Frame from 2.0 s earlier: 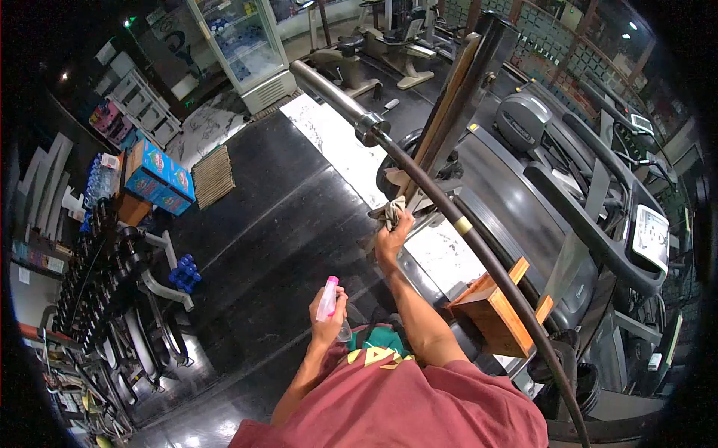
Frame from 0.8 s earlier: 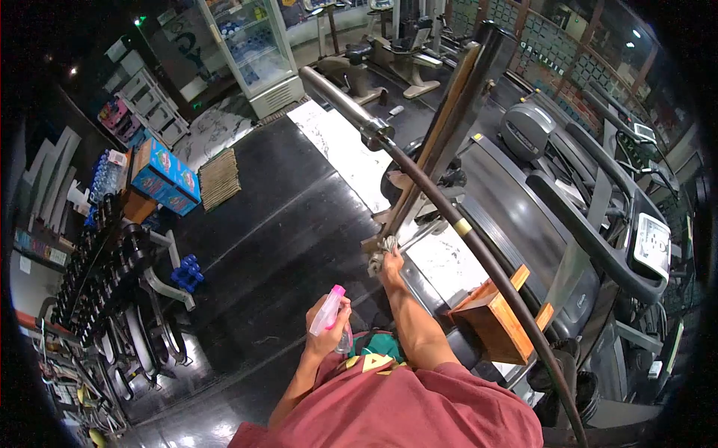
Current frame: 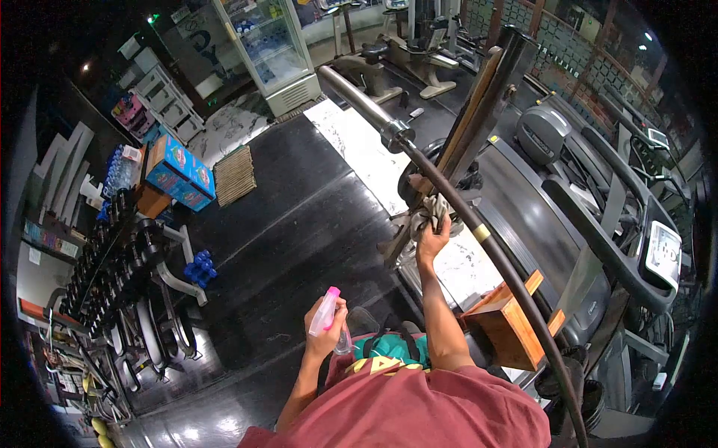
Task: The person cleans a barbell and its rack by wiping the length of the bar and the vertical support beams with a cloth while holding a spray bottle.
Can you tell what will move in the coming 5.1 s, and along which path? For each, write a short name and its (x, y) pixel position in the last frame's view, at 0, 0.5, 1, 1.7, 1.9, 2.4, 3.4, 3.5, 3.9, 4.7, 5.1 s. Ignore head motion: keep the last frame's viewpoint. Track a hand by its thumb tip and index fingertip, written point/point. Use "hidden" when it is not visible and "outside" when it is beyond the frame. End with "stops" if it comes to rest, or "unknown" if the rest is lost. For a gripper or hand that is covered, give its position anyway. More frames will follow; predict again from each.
clear spray bottle with pink nozzle: (329, 317) (323, 320) (314, 333) (333, 323) (333, 323) (342, 317) (364, 306) (369, 303) (378, 303) (369, 309) (367, 314)
grey-beige cleaning cloth: (431, 214) (400, 246) (383, 263) (393, 250) (398, 241) (405, 236) (427, 187) (458, 179) (451, 193) (562, 359) (519, 310)
left hand: (344, 309)/(343, 305) (338, 313)/(336, 308) (327, 324)/(326, 319) (349, 317)/(348, 313) (348, 317)/(348, 313) (358, 313)/(358, 308) (380, 305)/(380, 300) (386, 303)/(386, 298) (396, 306)/(397, 301) (382, 319)/(385, 314) (378, 324)/(382, 320)
right hand: (430, 221)/(440, 206) (398, 247)/(408, 239) (392, 254)/(390, 248) (399, 241)/(401, 239) (406, 229)/(409, 227) (413, 226)/(416, 219) (434, 208)/(440, 179) (456, 205)/(470, 175) (456, 213)/(449, 195) (553, 368)/(570, 358) (503, 320)/(521, 301)

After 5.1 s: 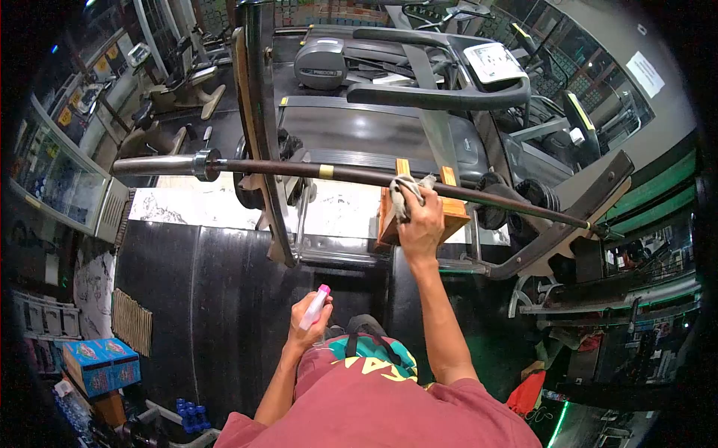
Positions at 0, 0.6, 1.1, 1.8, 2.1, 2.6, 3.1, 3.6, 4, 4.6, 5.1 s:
clear spray bottle with pink nozzle: (314, 309) (323, 299) (354, 288) (428, 265) (446, 269) (438, 264) (414, 263) (401, 255) (390, 249) (394, 244) (434, 253)
grey-beige cleaning cloth: (408, 194) (484, 206) (483, 209) (519, 213) (471, 189) (470, 194) (433, 183) (416, 187) (414, 187) (491, 197) (502, 197)
left hand: (329, 307)/(328, 301) (337, 297)/(336, 291) (369, 286)/(368, 279) (440, 265)/(439, 258) (455, 266)/(454, 259) (448, 261)/(447, 255) (427, 261)/(425, 253) (410, 255)/(411, 249) (399, 249)/(401, 242) (407, 246)/(407, 239) (445, 252)/(444, 244)
right hand: (405, 211)/(403, 187) (481, 217)/(487, 199) (481, 216)/(488, 198) (519, 222)/(522, 203) (473, 207)/(473, 181) (483, 198)/(472, 191) (443, 190)/(432, 174) (427, 196)/(416, 177) (426, 194)/(414, 176) (504, 209)/(496, 186) (509, 208)/(501, 195)

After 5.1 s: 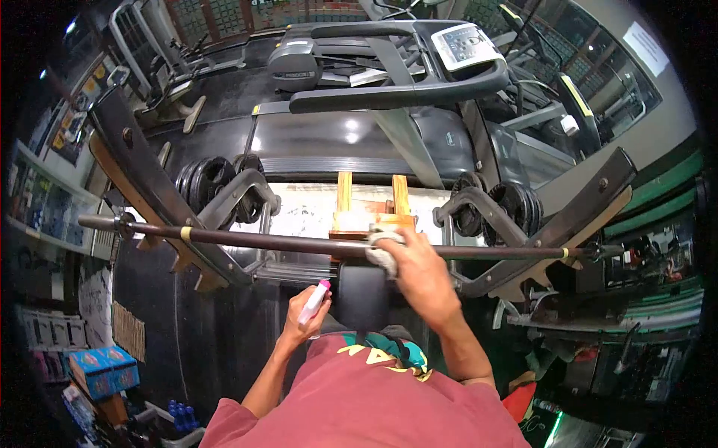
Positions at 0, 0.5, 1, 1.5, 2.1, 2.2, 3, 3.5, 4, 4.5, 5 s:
clear spray bottle with pink nozzle: (313, 305) (383, 324) (394, 340) (384, 351) (352, 333) (344, 333) (357, 355) (373, 388) (381, 366) (392, 348) (393, 349)
grey-beige cleaning cloth: (384, 246) (459, 256) (441, 195) (450, 253) (353, 265) (351, 260) (470, 284) (396, 254) (480, 282) (434, 247) (502, 252)
left hand: (328, 302)/(328, 294) (397, 318)/(394, 312) (407, 329)/(404, 325) (395, 341)/(391, 337) (364, 328)/(363, 321) (354, 328)/(354, 322) (373, 345)/(369, 342) (384, 375)/(379, 372) (394, 355)/(392, 350) (405, 340)/(402, 334) (407, 343)/(403, 338)
right hand: (396, 260)/(382, 243) (470, 262)/(461, 244) (444, 202)/(441, 182) (471, 258)/(449, 259) (342, 285)/(333, 276) (345, 291)/(341, 280) (467, 296)/(470, 284) (404, 248)/(389, 243) (495, 281)/(482, 269) (445, 258)/(434, 245) (510, 266)/(506, 247)

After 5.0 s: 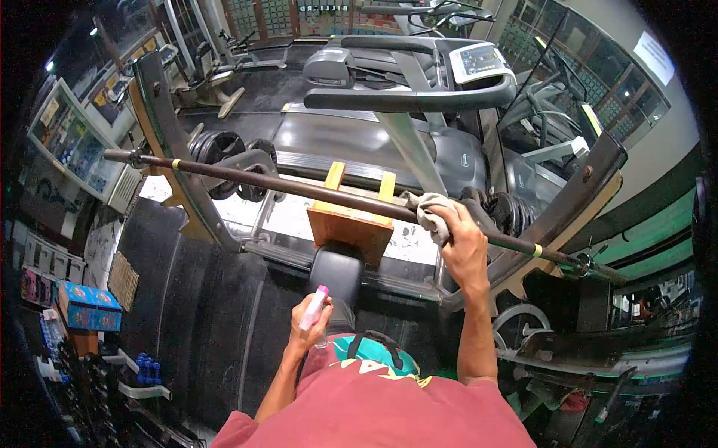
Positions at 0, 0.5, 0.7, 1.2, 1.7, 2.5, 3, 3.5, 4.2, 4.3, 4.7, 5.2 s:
clear spray bottle with pink nozzle: (314, 309) (333, 311) (332, 314) (329, 316) (333, 314) (343, 320) (346, 315) (353, 317) (337, 315) (335, 316) (339, 316) (350, 313)
grey-beige cleaning cloth: (433, 214) (390, 208) (404, 207) (475, 217) (425, 217) (454, 221) (438, 214) (471, 230) (443, 229) (455, 231) (442, 219) (436, 215)
left hand: (330, 307)/(328, 301) (348, 310)/(347, 304) (347, 314)/(346, 308) (344, 314)/(344, 308) (347, 314)/(347, 309) (357, 320)/(356, 314) (359, 316)/(359, 309) (366, 319)/(366, 313) (355, 314)/(355, 307) (353, 317)/(352, 309) (355, 317)/(354, 311) (365, 315)/(364, 307)
right hand: (446, 234)/(435, 207) (403, 220)/(392, 199) (418, 228)/(406, 215) (473, 224)/(484, 209) (413, 249)/(429, 221) (465, 234)/(455, 214) (424, 225)/(423, 205) (477, 251)/(478, 230) (454, 242)/(473, 206) (472, 244)/(490, 200) (453, 219)/(468, 195) (420, 226)/(445, 194)

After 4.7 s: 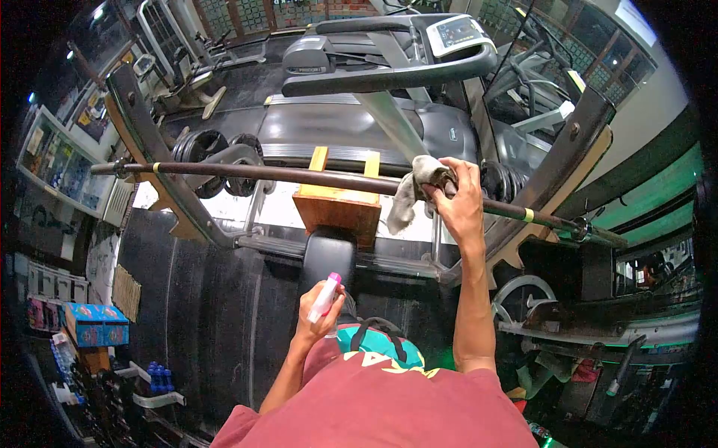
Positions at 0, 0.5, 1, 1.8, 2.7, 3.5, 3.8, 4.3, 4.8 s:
clear spray bottle with pink nozzle: (324, 299) (335, 295) (347, 292) (350, 291) (335, 359) (418, 370) (429, 332) (435, 300) (414, 268)
grey-beige cleaning cloth: (420, 188) (413, 185) (510, 201) (489, 211) (452, 244) (523, 268) (523, 208) (519, 200) (471, 188)
left hand: (341, 298)/(340, 293) (351, 296)/(349, 288) (364, 295)/(363, 286) (366, 293)/(364, 285) (350, 349)/(346, 344) (432, 361)/(429, 356) (443, 321)/(440, 317) (446, 290)/(444, 285) (427, 261)/(425, 257)
right hand: (432, 188)/(444, 161) (397, 198)/(419, 162) (511, 221)/(511, 191) (480, 220)/(499, 200) (464, 253)/(456, 229) (520, 273)/(535, 246) (519, 216)/(522, 196) (515, 215)/(526, 188) (471, 195)/(471, 179)

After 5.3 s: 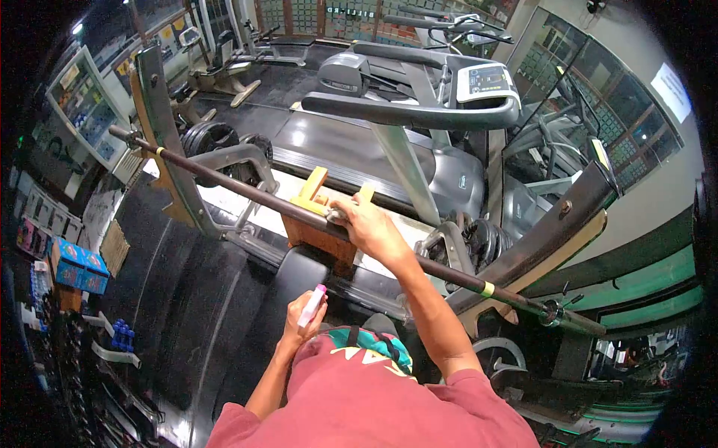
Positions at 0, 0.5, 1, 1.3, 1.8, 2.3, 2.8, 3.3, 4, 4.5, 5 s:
clear spray bottle with pink nozzle: (311, 308) (312, 296) (314, 295) (314, 298) (305, 299) (284, 292) (268, 299) (260, 305) (277, 304) (294, 303) (327, 295)
grey-beige cleaning cloth: (339, 213) (487, 266) (504, 303) (445, 279) (359, 280) (461, 305) (380, 273) (303, 238) (267, 204) (327, 226) (456, 271)
left hand: (324, 306)/(323, 302) (326, 296)/(325, 291) (329, 296)/(329, 290) (328, 298)/(328, 293) (320, 296)/(320, 292) (298, 286)/(297, 280) (280, 290)/(278, 285) (272, 296)/(270, 291) (288, 295)/(286, 291) (311, 295)/(309, 290) (344, 291)/(344, 285)
right hand: (344, 220)/(339, 204) (496, 267)/(498, 250) (496, 302)/(514, 296) (432, 286)/(444, 268) (358, 287)/(371, 263) (476, 303)/(478, 298) (376, 270)/(388, 262) (300, 237)/(295, 225) (272, 215)/(264, 204) (339, 240)/(325, 228) (458, 301)/(445, 277)

